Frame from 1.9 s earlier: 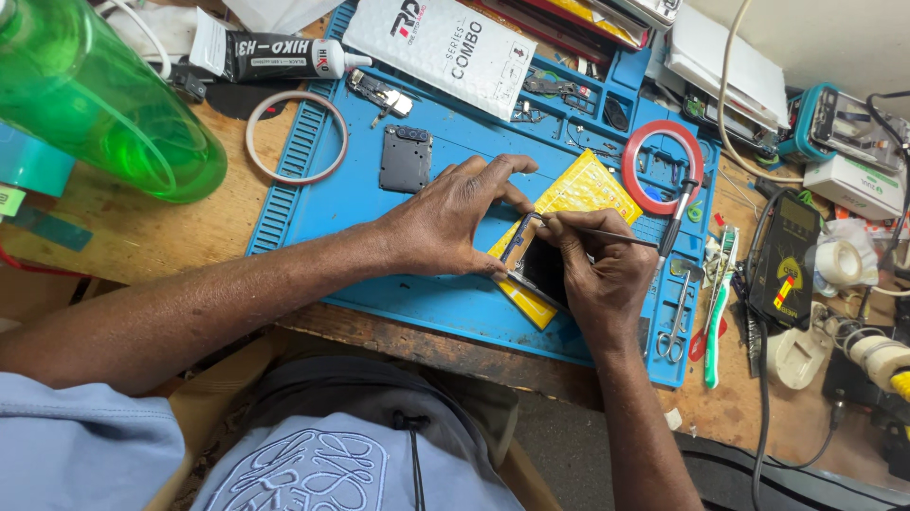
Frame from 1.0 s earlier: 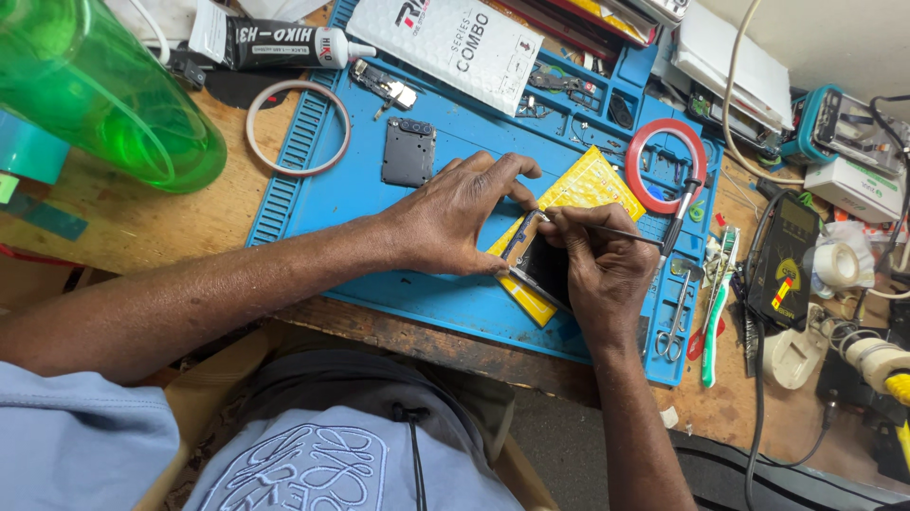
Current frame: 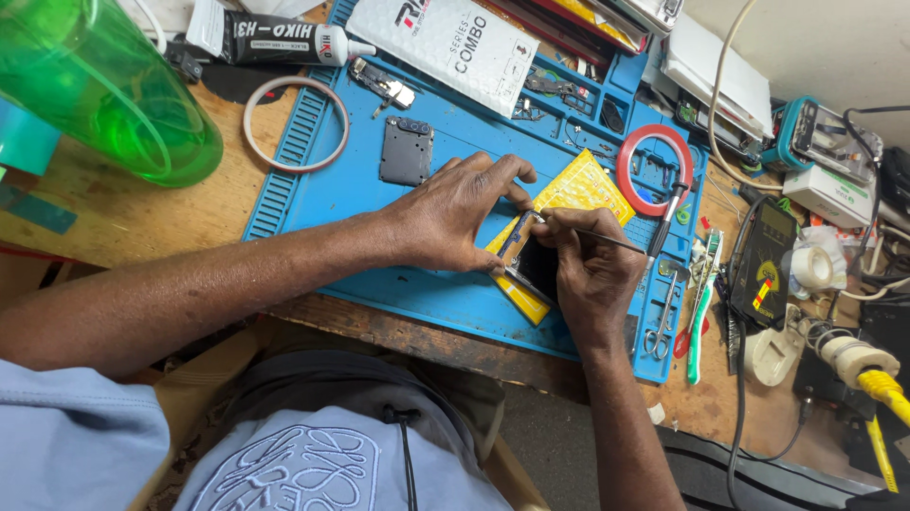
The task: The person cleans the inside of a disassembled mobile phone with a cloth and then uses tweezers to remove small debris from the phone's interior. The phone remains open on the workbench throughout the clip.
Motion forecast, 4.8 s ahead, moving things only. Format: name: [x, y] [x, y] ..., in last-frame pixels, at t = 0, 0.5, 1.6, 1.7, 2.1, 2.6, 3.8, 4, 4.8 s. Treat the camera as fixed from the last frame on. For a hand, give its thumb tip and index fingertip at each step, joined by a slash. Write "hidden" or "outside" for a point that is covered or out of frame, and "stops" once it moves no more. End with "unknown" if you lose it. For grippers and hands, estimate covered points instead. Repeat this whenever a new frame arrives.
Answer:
disassembled phone frame: [536, 263] [542, 262] [563, 287] stops
metal tweezers: [597, 236] [613, 227] [639, 347] [637, 345] [636, 338] [677, 339] [606, 239] [604, 240] [595, 244]
left hand: [498, 272]/[530, 182] [497, 276]/[537, 176] [558, 208]/[553, 222] [556, 211]/[549, 223] [543, 221]/[557, 223] [502, 298]/[542, 223] [503, 284]/[535, 224] [503, 283]/[534, 223] [505, 283]/[530, 232]
right hand: [554, 222]/[556, 217] [566, 213]/[571, 212] [606, 294]/[617, 276] [604, 294]/[615, 276] [600, 291]/[608, 272] [635, 285]/[624, 264] [561, 228]/[565, 224] [558, 230]/[563, 225] [553, 234]/[555, 227]

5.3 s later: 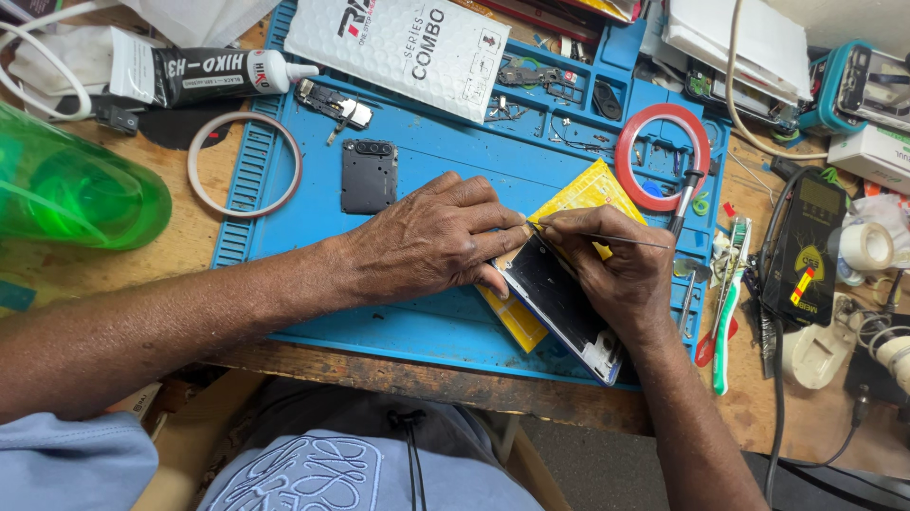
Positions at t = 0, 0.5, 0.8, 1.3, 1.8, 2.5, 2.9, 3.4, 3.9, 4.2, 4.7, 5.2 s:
disassembled phone frame: [559, 304] [560, 304] [560, 304] [560, 303] [559, 302] [557, 303] [556, 304] [554, 302] [554, 302] [554, 301] [567, 300] [585, 307]
metal tweezers: [603, 237] [609, 226] [609, 229] [609, 231] [608, 231] [607, 230] [606, 221] [603, 198] [610, 209] [610, 213] [748, 280] hidden
small white cloth: [721, 248] [721, 248] [721, 248] [721, 248] [721, 248] [721, 248] [721, 248] [721, 248] [721, 248] [721, 248] [721, 248] [763, 241]
left hand: [500, 296]/[522, 238] [499, 297]/[522, 237] [501, 299]/[522, 235] [498, 303]/[527, 241] [499, 301]/[526, 234] [496, 304]/[524, 239] [495, 302]/[525, 239] [485, 304]/[522, 238] [490, 305]/[521, 238] [492, 301]/[526, 239] [500, 284]/[541, 240] [532, 236]/[532, 226]
right hand: [555, 232]/[555, 225] [557, 227]/[559, 222] [556, 228]/[558, 224] [555, 229]/[558, 225] [555, 228]/[559, 223] [554, 227]/[558, 224] [554, 225]/[557, 218] [553, 213]/[555, 210] [556, 216]/[557, 214] [554, 216]/[563, 212] [746, 284]/[753, 272] [758, 261]/[775, 242]

